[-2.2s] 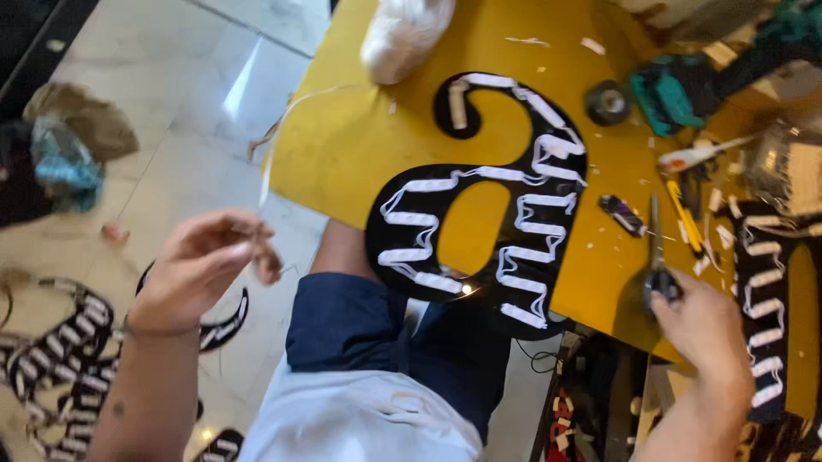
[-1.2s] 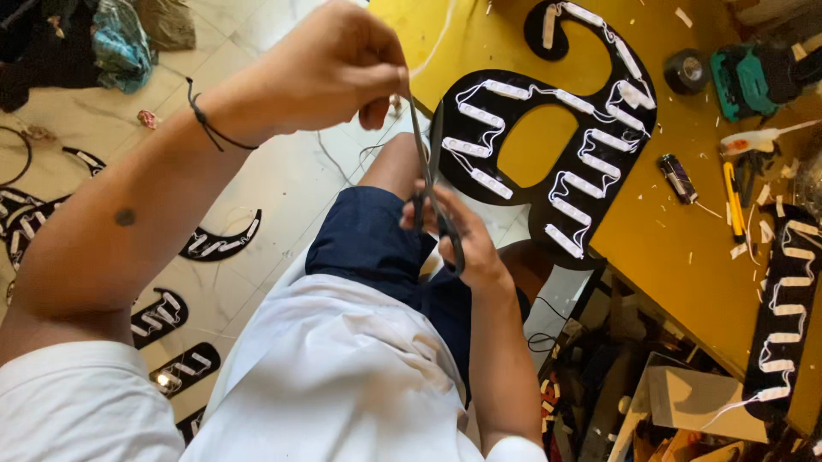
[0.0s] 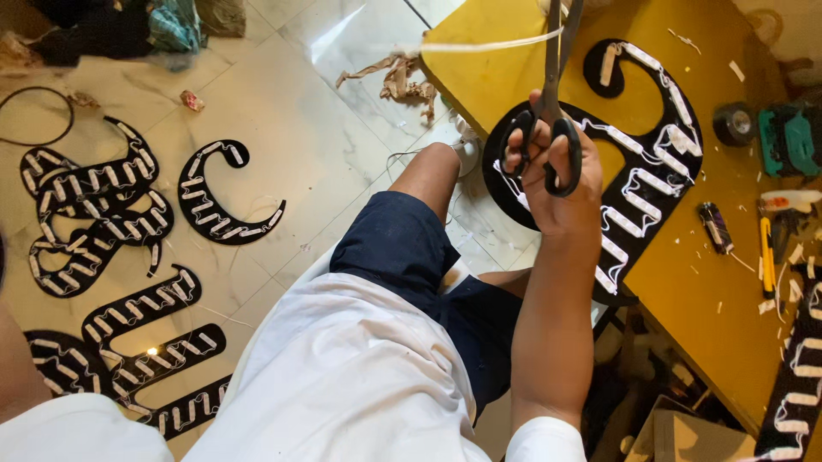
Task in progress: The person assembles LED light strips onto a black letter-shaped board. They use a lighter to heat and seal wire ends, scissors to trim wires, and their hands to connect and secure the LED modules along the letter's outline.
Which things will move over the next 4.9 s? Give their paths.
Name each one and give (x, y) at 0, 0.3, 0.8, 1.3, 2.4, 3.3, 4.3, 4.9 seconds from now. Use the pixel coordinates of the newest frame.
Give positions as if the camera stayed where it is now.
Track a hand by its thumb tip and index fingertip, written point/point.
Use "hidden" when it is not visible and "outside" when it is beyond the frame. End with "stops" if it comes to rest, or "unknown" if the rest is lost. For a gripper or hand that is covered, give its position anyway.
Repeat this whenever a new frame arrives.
black-handled scissors: (550, 96) (534, 120) (521, 145) (502, 139) (528, 71) (555, 340) (569, 385) (525, 368)
white two-core wire: (475, 47) (442, 87) (279, 98) (469, 104) (463, 69) (502, 265) (508, 296) (494, 274)
left hand: (114, 137)/(110, 142) (202, 155)/(187, 163) outside (208, 54)/(224, 43) (465, 46)/(482, 52) (561, 346)/(571, 339) (525, 375)/(539, 371) (515, 326)/(519, 316)
right hand: (563, 140)/(538, 95) (551, 170)/(529, 127) (543, 186)/(512, 145) (510, 181)/(496, 138) (537, 95)/(515, 74) (514, 348)/(543, 334) (522, 379)/(552, 367) (500, 418)/(500, 348)

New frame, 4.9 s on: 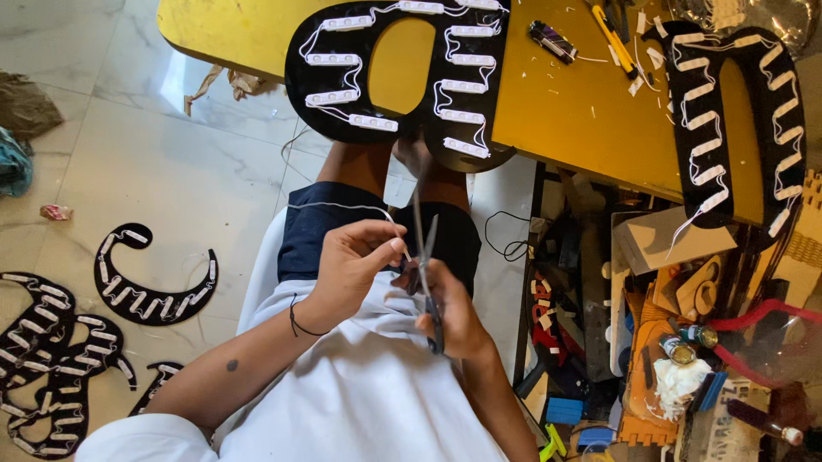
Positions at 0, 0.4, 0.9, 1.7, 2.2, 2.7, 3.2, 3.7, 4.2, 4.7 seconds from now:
black-handled scissors: (423, 273) (404, 281) (404, 280) (395, 286) (393, 279) (396, 280) (396, 288) (394, 284) (402, 286) (421, 269)
white two-core wire: (360, 208) (346, 202) (340, 211) (326, 221) (337, 212) (342, 213) (340, 212) (343, 209) (335, 206) (354, 217)
left hand: (403, 242)/(403, 231) (397, 239)/(392, 219) (401, 247)/(395, 228) (385, 251)/(364, 190) (390, 254)/(371, 188) (393, 259)/(376, 190) (390, 252)/(371, 187) (389, 257)/(375, 189) (352, 218)/(307, 168) (351, 243)/(349, 220)
right hand: (412, 330)/(401, 269) (399, 334)/(388, 280) (396, 328)/(389, 277) (400, 333)/(380, 297) (392, 320)/(375, 313) (397, 323)/(377, 286) (399, 331)/(378, 291) (390, 325)/(378, 301) (404, 337)/(392, 292) (415, 304)/(418, 269)

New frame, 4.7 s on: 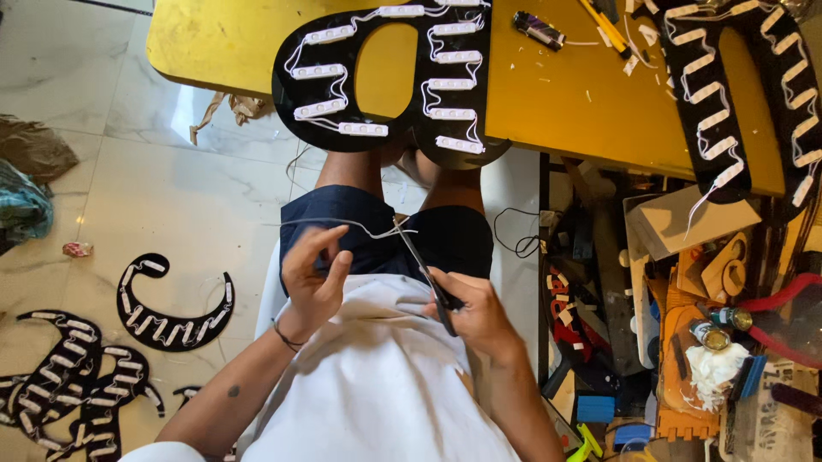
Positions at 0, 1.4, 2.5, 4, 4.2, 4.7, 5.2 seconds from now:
white two-core wire: (352, 223) (309, 233) (314, 236) stops
left hand: (350, 249)/(345, 226) (379, 229)/(379, 228) (382, 228)/(386, 233) (383, 233)/(389, 241) (384, 231)/(388, 233) (384, 229)/(388, 234) (384, 230)/(389, 241)
right hand: (420, 307)/(421, 270) (416, 289)/(413, 258) (416, 289)/(418, 258) (422, 288)/(424, 258) (414, 294)/(420, 259) stops

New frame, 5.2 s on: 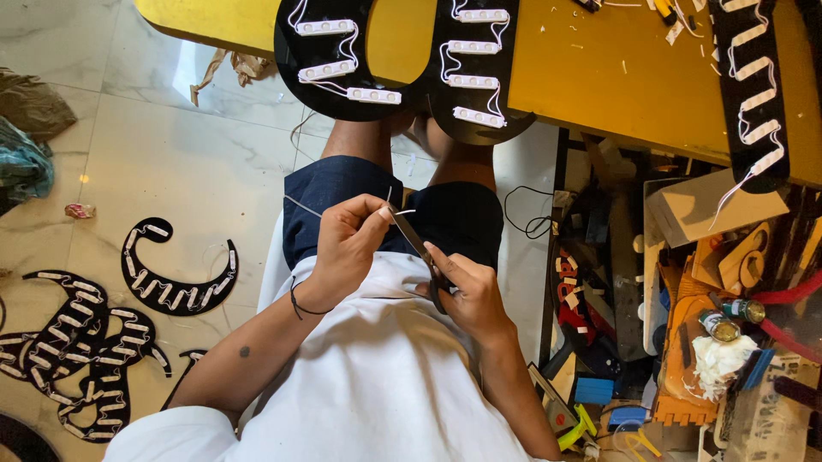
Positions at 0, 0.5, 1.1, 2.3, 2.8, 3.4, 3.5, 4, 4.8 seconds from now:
black-handled scissors: (420, 250) (423, 247) (424, 247) (420, 250) (422, 248) (432, 264) (432, 262) (575, 150) (586, 83)
left hand: (391, 210)/(396, 222) (395, 211)/(398, 217) (397, 208)/(400, 216) (396, 207)/(399, 215) (399, 210)/(400, 219) (404, 220)/(410, 218) (404, 226)/(411, 221) (398, 231)/(406, 231) (407, 247)/(404, 262)
right hand: (419, 280)/(425, 244) (420, 284)/(425, 247) (427, 274)/(430, 243) (414, 286)/(423, 246) (418, 281)/(425, 243) (426, 305)/(425, 258) (430, 313)/(426, 266) (540, 195)/(587, 173) (433, 241)/(424, 237)

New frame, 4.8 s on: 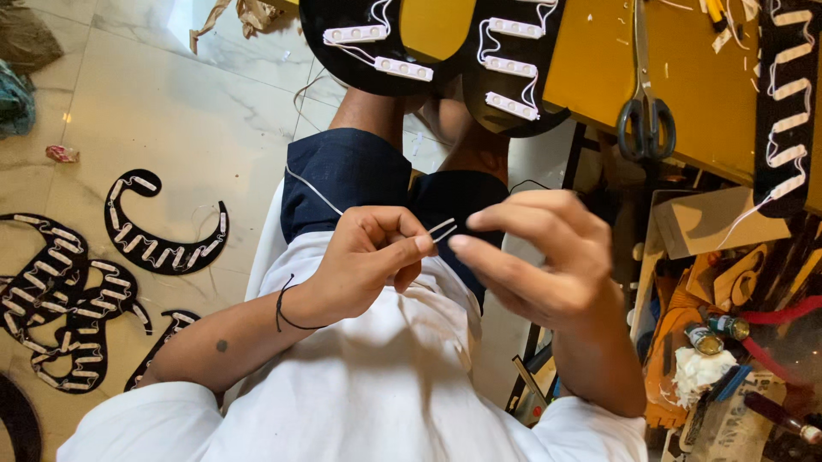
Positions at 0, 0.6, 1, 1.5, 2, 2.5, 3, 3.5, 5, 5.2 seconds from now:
white two-core wire: (342, 214) (349, 225) (350, 224) (354, 228) (354, 228) (351, 219) (363, 232) (367, 231) (373, 244) (371, 244)
left hand: (432, 241)/(426, 256) (437, 275)/(436, 274) (440, 270)/(435, 272) (437, 265)/(438, 268) (438, 252)/(439, 255) (408, 250)/(408, 252) (419, 266)/(419, 267) (426, 269)/(426, 271) (433, 290)/(435, 290) (432, 291)/(434, 290)
right hand: (473, 243)/(462, 237) (449, 268)/(452, 272) (447, 268)/(449, 269) (454, 255)/(453, 260) (455, 250)/(457, 254) (526, 239)/(526, 239) (464, 288)/(475, 287) (470, 288)/(483, 296) (445, 303)/(441, 297) (442, 304)/(440, 299)

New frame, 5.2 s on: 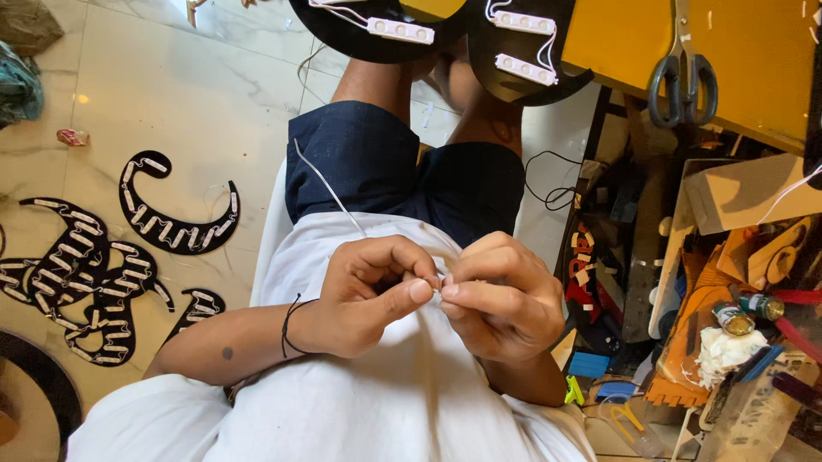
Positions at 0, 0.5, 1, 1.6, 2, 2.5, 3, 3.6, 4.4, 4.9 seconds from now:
black-handled scissors: (682, 41) (682, 41) (682, 41) (682, 41) (682, 41) (682, 41) (691, 37) (691, 39) (449, 233) (443, 225)
white two-core wire: (363, 235) (361, 234) (359, 234) (360, 234) (345, 245) (340, 250) (329, 222) (296, 217) (327, 185) (347, 195)
left hand: (433, 284)/(435, 283) (436, 291)/(434, 288) (437, 290)/(437, 288) (436, 290)/(436, 288) (425, 292)/(428, 292) (432, 284)/(442, 280) (431, 211)/(436, 216) (445, 234)/(460, 234) (424, 171)/(427, 174) (440, 206)/(444, 215)
right hand: (442, 302)/(441, 296) (449, 292)/(449, 279) (441, 305)/(443, 301) (439, 306)/(437, 302) (436, 303)/(435, 299) (463, 292)/(472, 278) (688, 92)/(726, 57) (690, 93)/(703, 73) (441, 313)/(432, 226) (433, 285)/(423, 230)

